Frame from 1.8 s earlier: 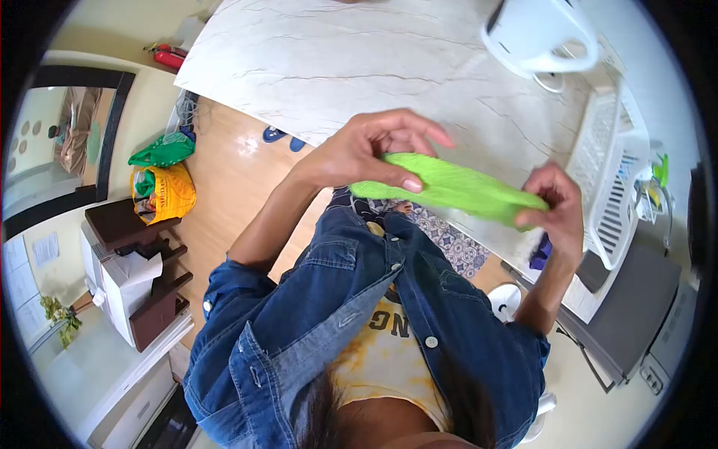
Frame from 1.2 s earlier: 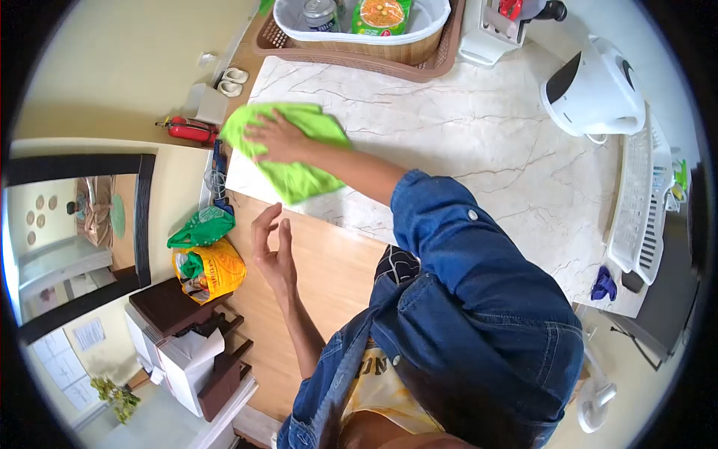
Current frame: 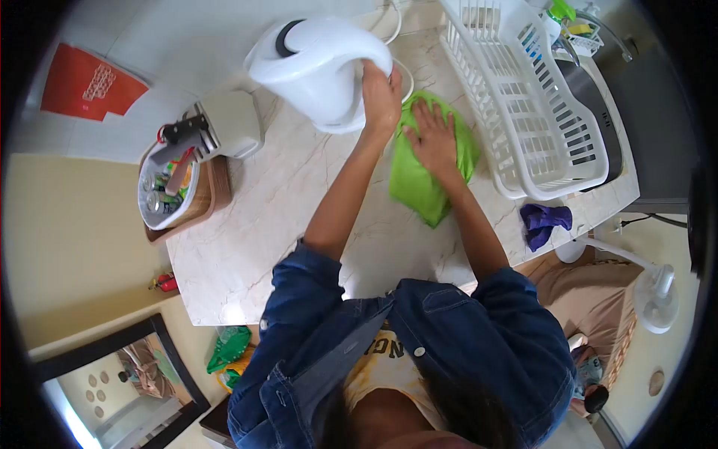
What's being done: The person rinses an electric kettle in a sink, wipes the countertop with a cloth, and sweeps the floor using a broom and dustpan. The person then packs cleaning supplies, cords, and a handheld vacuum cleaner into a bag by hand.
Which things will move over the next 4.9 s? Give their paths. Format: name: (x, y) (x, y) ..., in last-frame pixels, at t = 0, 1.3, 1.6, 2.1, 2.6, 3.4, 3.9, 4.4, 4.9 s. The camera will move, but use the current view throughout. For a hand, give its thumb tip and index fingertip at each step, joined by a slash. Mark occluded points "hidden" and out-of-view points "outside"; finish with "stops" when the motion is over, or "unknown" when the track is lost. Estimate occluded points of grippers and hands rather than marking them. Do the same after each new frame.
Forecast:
lime green cloth: (429, 161) (418, 85) (410, 150) (420, 213) (350, 251) (591, 210) (601, 212) (627, 178) (579, 87)
white electric kettle: (319, 70) (281, 117) (302, 75) (319, 81) stops
purple cloth: (544, 222) (544, 222) (544, 222) (544, 222) (548, 225) (490, 228) stops
left hand: (394, 70)/(378, 60) (361, 107)/(356, 109) (380, 63)/(361, 54) (387, 164)/(379, 141) (529, 252)/(554, 238) (416, 138)/(412, 103) (387, 126)/(377, 99) (549, 156)/(529, 137) (636, 161)/(641, 155)
right hand: (409, 127)/(417, 103) (397, 69)/(410, 49) (381, 135)/(393, 110) (383, 191)/(392, 163) (335, 277)/(321, 264) (591, 209)/(592, 192) (605, 198)/(606, 183) (624, 158)/(629, 146) (581, 68)/(573, 66)

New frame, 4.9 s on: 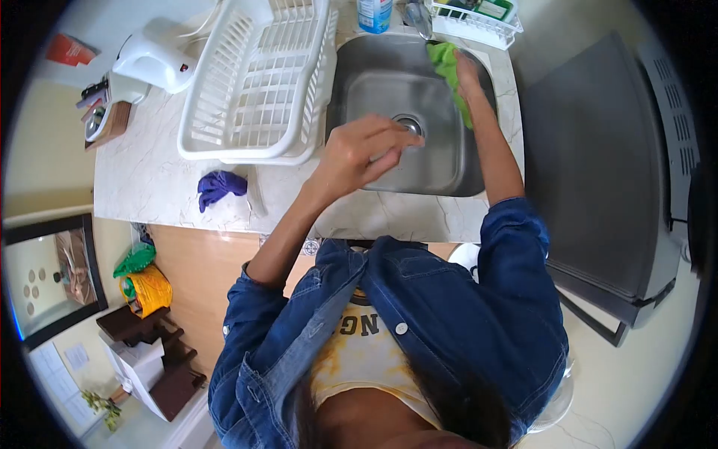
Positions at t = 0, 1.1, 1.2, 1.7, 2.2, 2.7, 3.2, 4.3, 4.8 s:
lime green cloth: (450, 74) (419, 100) (423, 105) (439, 84) (428, 86) (412, 69) (435, 102) (426, 148) (427, 124)
left hand: (395, 145)/(411, 137) (445, 65)/(442, 67) (447, 61)/(445, 64) (449, 71)/(450, 63) (442, 44)/(433, 45) (405, 56)/(398, 53) (446, 107)/(440, 95) (468, 90)/(456, 108) (433, 86)/(431, 105)
right hand: (455, 49)/(452, 48) (445, 48)/(433, 47) (447, 48)/(432, 47) (454, 45)/(447, 45) (451, 39)/(428, 26) (419, 75)/(416, 63) (445, 82)/(418, 81) (408, 156)/(421, 150) (405, 165)/(414, 161)

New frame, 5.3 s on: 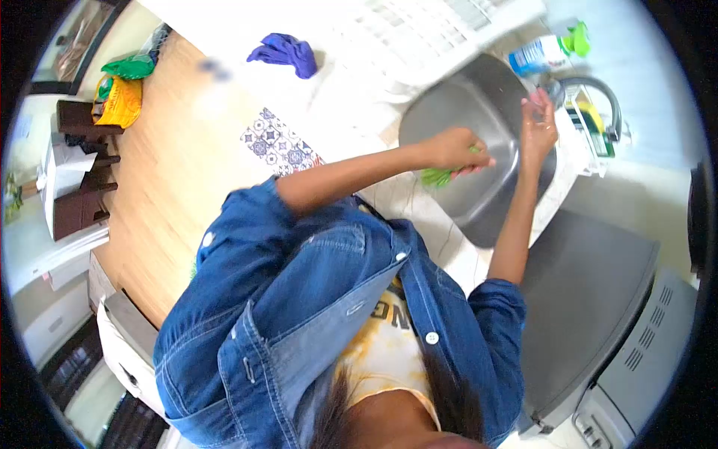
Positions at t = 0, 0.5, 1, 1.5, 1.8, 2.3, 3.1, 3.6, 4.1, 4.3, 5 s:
lime green cloth: (441, 174) (326, 118) (247, 73) (153, 69) (118, 73) (91, 73) (136, 27) (119, 37) (122, 49) (123, 53) hidden
purple cloth: (285, 53) (285, 53) (308, 87) (276, 60) (276, 60) hidden hidden hidden hidden hidden hidden
spray bottle with green trigger: (545, 53) (544, 51) (581, 97) (109, 104) (91, 84) (81, 72) (125, 32) (112, 41) (116, 62) (120, 57) hidden
left hand: (490, 167)/(468, 173) (326, 65)/(327, 70) (292, 85)/(307, 64) (160, 74)/(151, 47) (120, 74)/(114, 65) (96, 71)/(96, 78) (116, 58)/(115, 63) stops
right hand: (523, 104)/(542, 95) (536, 39)/(570, 49) (583, 97)/(616, 106) (143, 120)/(168, 54) (115, 90)/(109, 68) (95, 73)/(91, 70) (133, 32)/(137, 27) (119, 41)/(122, 38) (120, 63)/(125, 61) stops

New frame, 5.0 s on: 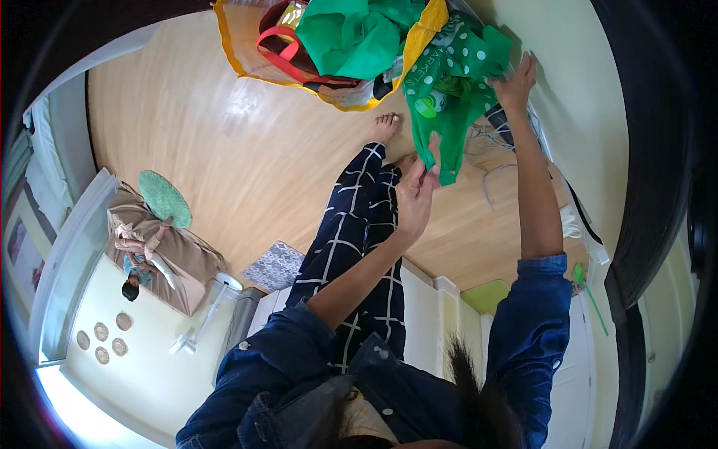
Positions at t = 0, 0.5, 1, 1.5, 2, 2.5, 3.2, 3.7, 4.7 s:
green polka-dot bag: (452, 84) (466, 74) (447, 54) (452, 56) (463, 58) stops
green broom: (590, 294) (590, 294) (590, 294) (590, 294) (590, 294) (590, 294) (590, 294) (591, 297) (535, 320)
left hand: (436, 168)/(433, 148) (490, 87)/(492, 97) (476, 10)/(462, 18) (468, 65)/(455, 62) (429, 329)/(426, 310) (520, 372)/(520, 367) (574, 362)/(574, 359) (599, 340)/(605, 334) (556, 372)/(561, 371)
right hand: (489, 68)/(509, 58) (521, 74)/(530, 74) (439, 217)/(449, 202) (407, 303)/(405, 297) (406, 333)/(404, 328) (491, 363)/(488, 358) (527, 372)/(521, 370) (538, 370)/(535, 368) (544, 360)/(545, 356)

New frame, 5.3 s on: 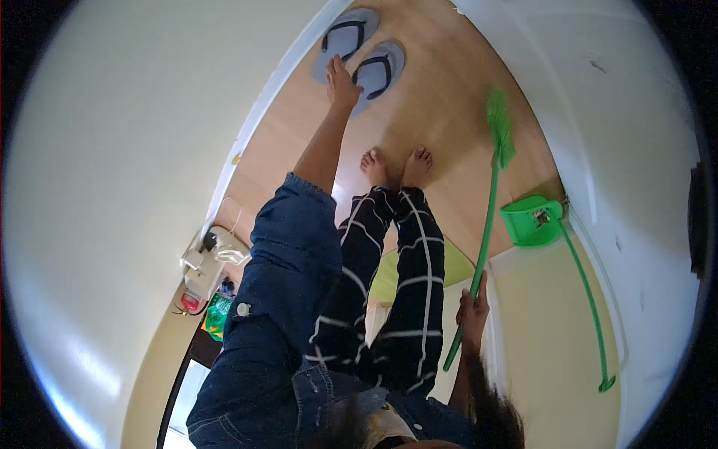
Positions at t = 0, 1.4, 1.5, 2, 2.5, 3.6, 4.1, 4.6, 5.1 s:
green broom: (489, 219) (406, 89) (392, 134) (376, 145) (407, 180) (516, 198) (512, 170) (460, 16) (454, 42)
pair of gray flip-flops: (360, 61) (306, 251) (301, 277) (315, 339) (333, 359) (350, 172) (284, 292) (322, 337) (331, 345)
left hand: (362, 89)/(335, 56) (306, 267)/(298, 263) (302, 294)/(293, 291) (319, 356)/(314, 353) (337, 373)/(331, 372) (341, 183)/(328, 192) (285, 301)/(279, 308) (322, 347)/(317, 352) (333, 358)/(329, 361)
right hand: (467, 292)/(485, 273) (366, 137)/(373, 111) (367, 185)/(366, 157) (343, 219)/(347, 182) (392, 271)/(395, 242) (494, 269)/(506, 245) (486, 234)/(489, 222) (418, 51)/(424, 58) (431, 106)/(427, 94)

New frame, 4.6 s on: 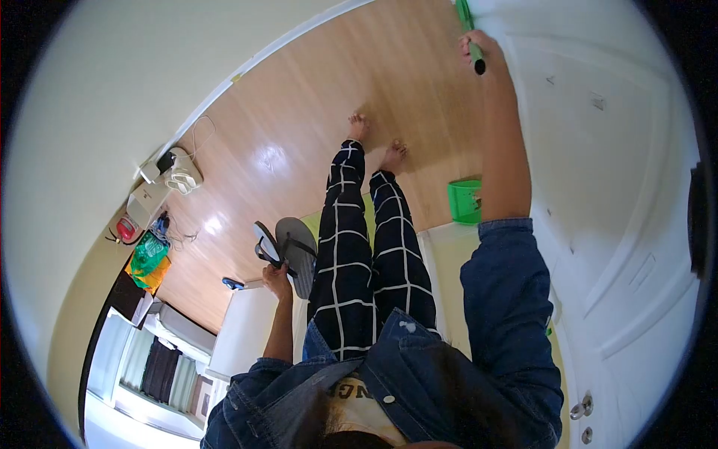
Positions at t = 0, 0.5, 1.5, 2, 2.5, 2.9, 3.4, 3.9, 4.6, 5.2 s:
green broom: (470, 34) (455, 50) (383, 137) (363, 184) (410, 256) (395, 308) (405, 346) (379, 344) (378, 348) (378, 354)
pair of gray flip-flops: (287, 253) (298, 260) (286, 279) (273, 277) (285, 282) (332, 305) (383, 301) (395, 304) stops
left hand: (286, 262)/(280, 269) (298, 273)/(292, 278) (285, 290)/(280, 294) (272, 284)/(266, 290) (271, 282)/(264, 286) (311, 290)/(305, 288) (366, 289)/(370, 284) (372, 291)/(379, 286) (276, 276)/(276, 268) (279, 289)/(278, 282)
right hand: (462, 38)/(464, 43) (452, 69)/(451, 63) (376, 161)/(383, 148) (356, 193)/(356, 189) (402, 253)/(407, 246) (381, 328)/(392, 313) (383, 365)/(400, 354) (353, 365)/(371, 356) (358, 364)/(371, 354) (359, 370)/(375, 358)

